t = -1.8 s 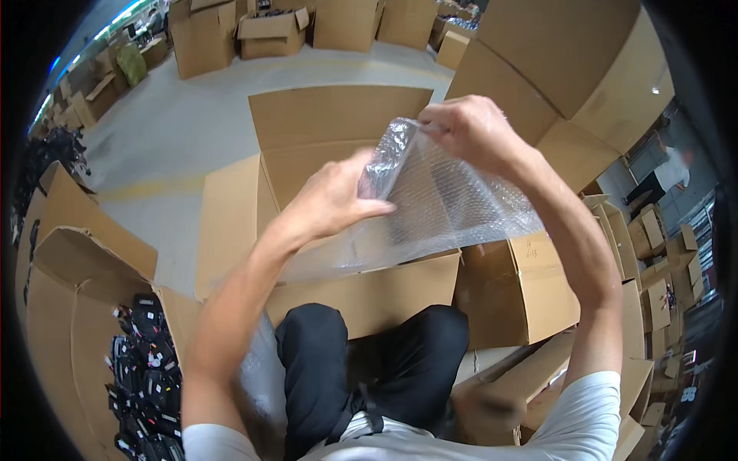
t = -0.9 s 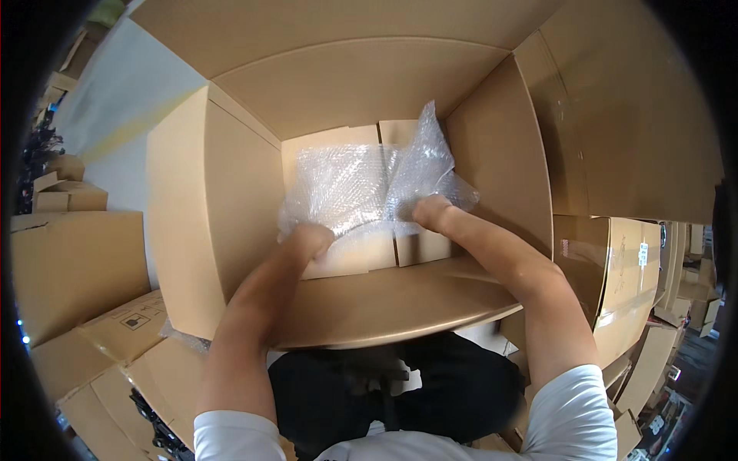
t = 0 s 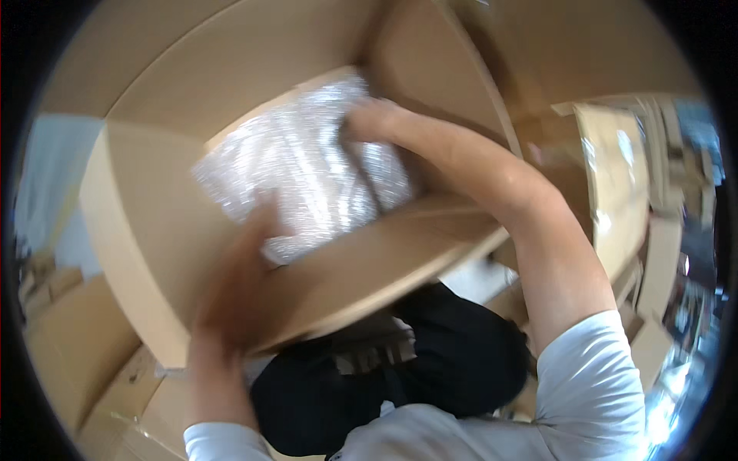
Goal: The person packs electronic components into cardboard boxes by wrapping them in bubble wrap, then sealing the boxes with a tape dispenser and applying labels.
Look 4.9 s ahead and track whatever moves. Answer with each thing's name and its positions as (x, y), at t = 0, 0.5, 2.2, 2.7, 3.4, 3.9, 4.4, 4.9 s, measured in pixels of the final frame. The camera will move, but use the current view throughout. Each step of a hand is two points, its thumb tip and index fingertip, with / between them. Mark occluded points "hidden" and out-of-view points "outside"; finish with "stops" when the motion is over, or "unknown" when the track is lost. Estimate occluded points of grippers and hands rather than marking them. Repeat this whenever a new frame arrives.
clear bubble wrap sheet: (306, 167) (269, 236) stops
blue label backing strip: hidden (469, 362) (503, 261) (485, 266) (517, 288) (494, 300) stops
white printed label: hidden hidden (554, 401) (619, 347) (565, 400) (508, 297) (268, 24) (266, 26)
open cardboard packing box: (306, 179) (306, 179) (306, 179) (306, 179) (306, 179) (306, 179) (300, 142) (304, 138)
left hand: (291, 236)/(273, 190) (287, 237)/(280, 191) (516, 412)/(529, 393) (508, 392)/(524, 367) (566, 410)/(573, 382) unknown
right hand: (345, 143)/(355, 130) (480, 310)/(480, 316) (551, 418)/(589, 407) (629, 356)/(624, 345) (544, 423)/(602, 400) (544, 300)/(542, 283) (281, 10)/(288, 12) (267, 18)/(280, 21)

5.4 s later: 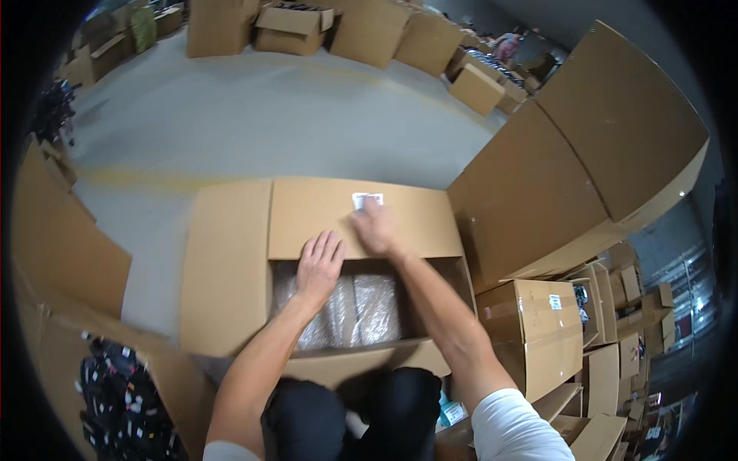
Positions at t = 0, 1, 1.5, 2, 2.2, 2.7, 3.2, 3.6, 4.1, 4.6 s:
black electronic component: hidden outside (226, 450) (327, 435) (332, 430) (330, 423) (330, 424) (330, 425) (334, 425) (335, 432)
small white sticker: hidden hidden (240, 443) (319, 430) (323, 429) (324, 425) (322, 423) (322, 422) (322, 421) (321, 429)
left hand: (343, 258)/(346, 240) outside (204, 444)/(194, 417) (299, 425)/(270, 402) (322, 432)/(313, 425) (316, 426)/(318, 420) (318, 424)/(319, 420) (321, 425)/(321, 420) (321, 424)/(320, 420) (312, 430)/(311, 428)
right hand: (362, 219)/(376, 208) (411, 322)/(411, 314) (332, 423)/(312, 365) (338, 414)/(325, 379) (342, 413)/(333, 376) (343, 412)/(342, 377) (345, 414)/(346, 379) (345, 415)/(347, 382) (347, 416)/(348, 386) (341, 420)/(345, 390)

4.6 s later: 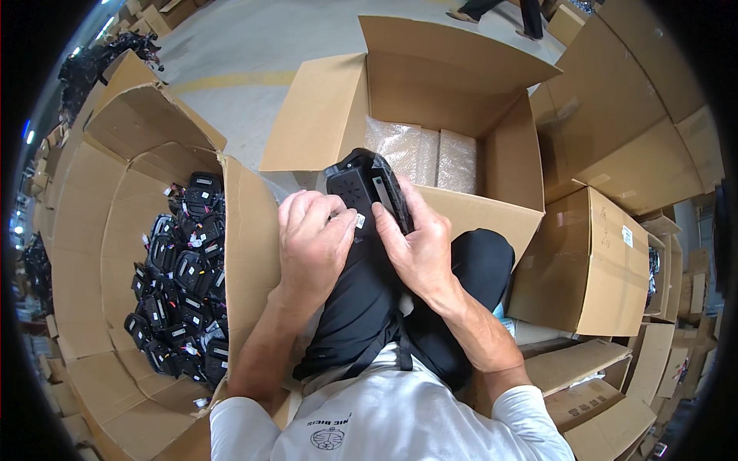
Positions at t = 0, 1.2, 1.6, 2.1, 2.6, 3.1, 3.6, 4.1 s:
black electronic component: (367, 194) (378, 209) (384, 323) (387, 339) (390, 342) (391, 305) (389, 298) (399, 360)
small white sticker: (360, 220) (370, 244) hidden hidden hidden (399, 332) (400, 326) (367, 302)
left hand: (350, 222)/(350, 213) (363, 244)/(360, 242) (341, 227)/(338, 215) (368, 243)/(372, 225) (359, 314)/(361, 308) (392, 335)/(391, 324) (391, 328)/(393, 324) (357, 309)/(359, 303)
right hand: (380, 208)/(390, 175) (394, 214)/(403, 185) (407, 311)/(402, 272) (411, 270)/(411, 250) (401, 320)/(399, 308) (407, 279)/(410, 271) (403, 278)/(407, 270) (403, 333)/(405, 319)

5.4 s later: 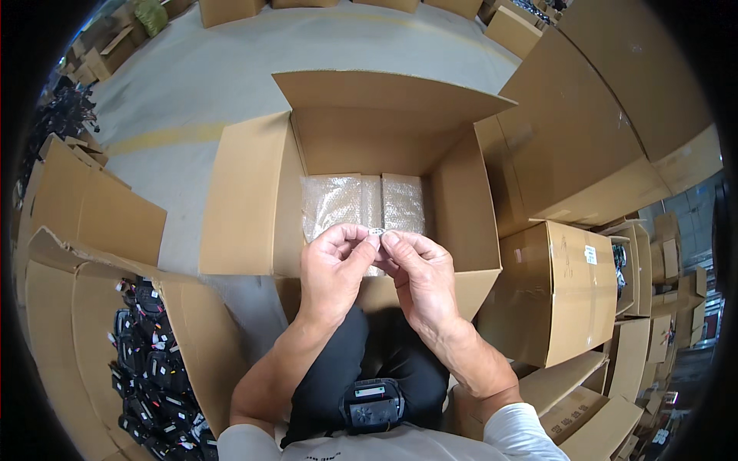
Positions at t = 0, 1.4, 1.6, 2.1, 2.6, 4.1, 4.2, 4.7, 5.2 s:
clear bubble wrap sheet: (363, 204) (363, 204) (363, 204) (363, 204) (363, 204) (361, 229) stops
open cardboard packing box: (375, 196) (377, 205) (377, 207) (379, 207) (382, 194) (364, 231) stops
small white sticker: (376, 233) (360, 140) (357, 138) (356, 136) hidden hidden hidden hidden hidden
left hand: (373, 239)/(373, 235) (362, 137)/(357, 143) (349, 137)/(341, 144) (352, 153)/(339, 148) (345, 41)/(347, 34) (343, 243)/(337, 242) (341, 251)/(336, 250) (334, 250)/(338, 219) (390, 212)/(384, 196)
right hand: (393, 237)/(382, 233) (394, 192)/(398, 169) (395, 193)/(397, 171) (393, 191)/(395, 170) (373, 220)/(367, 201) (394, 237)/(400, 209) (396, 238)/(405, 210) (408, 239)/(415, 206) (384, 347)/(378, 311)

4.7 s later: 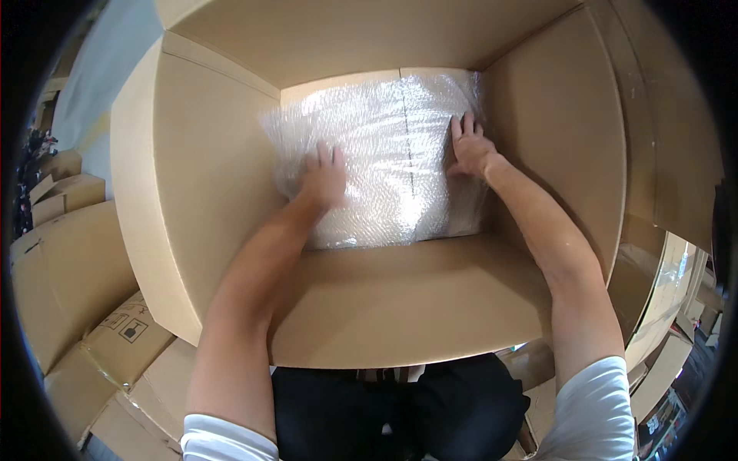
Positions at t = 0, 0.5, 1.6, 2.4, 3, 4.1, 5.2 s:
clear bubble wrap sheet: (383, 159) (361, 196) stops
black electronic component: (382, 442) (382, 442) outside (305, 133) (304, 127) (299, 132) (299, 132)
left hand: (341, 195)/(340, 147) (383, 357)/(367, 280) (411, 459)/(415, 453) (429, 361)/(426, 356) (417, 360)/(410, 343) (456, 357)/(444, 351) (220, 414)/(211, 427)
right hand: (452, 167)/(460, 114) outside/(373, 452) outside (315, 124)/(321, 120) (327, 148)/(335, 131) (418, 276)/(413, 244) (397, 291)/(382, 261)

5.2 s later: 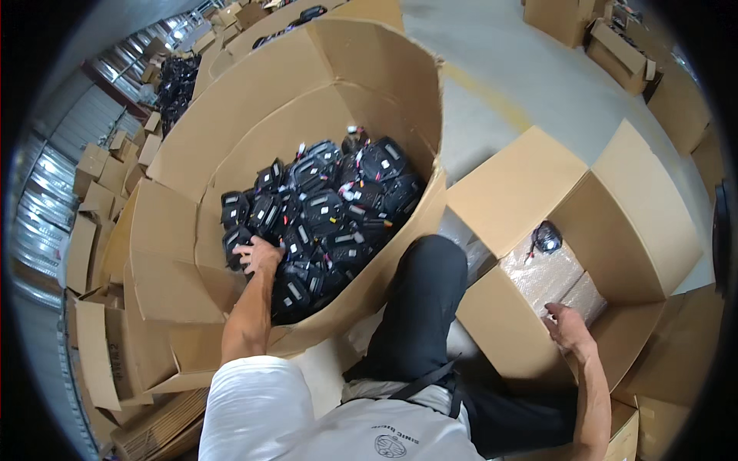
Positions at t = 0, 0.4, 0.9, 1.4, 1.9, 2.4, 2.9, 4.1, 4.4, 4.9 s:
black electronic component: hidden (253, 245) (519, 188) (589, 219) (562, 263) (565, 252) (565, 252) (565, 252) hidden hidden
black electronic component: (239, 247) (242, 231) (485, 257) (588, 234) (571, 231) (567, 277) (570, 288) (588, 288) stops
black electronic component: hidden hidden hidden hidden hidden hidden hidden (320, 92) (555, 125) (630, 240)
black electronic component: hidden hidden hidden hidden hidden hidden hidden (314, 138) (522, 174) (597, 268)
left hand: (278, 251)/(250, 242) (249, 233)/(242, 224) (418, 243)/(444, 168) (580, 217)/(587, 209) (570, 218)/(567, 210) (566, 232)/(561, 213) (570, 230)/(571, 220) (298, 115)/(302, 82) (544, 150)/(527, 90) (607, 258)/(607, 230)
right hand: (547, 321)/(550, 307) (543, 316)/(546, 303) (559, 231)/(528, 184) (613, 224)/(601, 215) (567, 266)/(573, 268) (578, 281)/(570, 282) (570, 276)/(576, 271) (538, 268)/(538, 256) (584, 159)/(579, 139) (647, 250)/(636, 244)

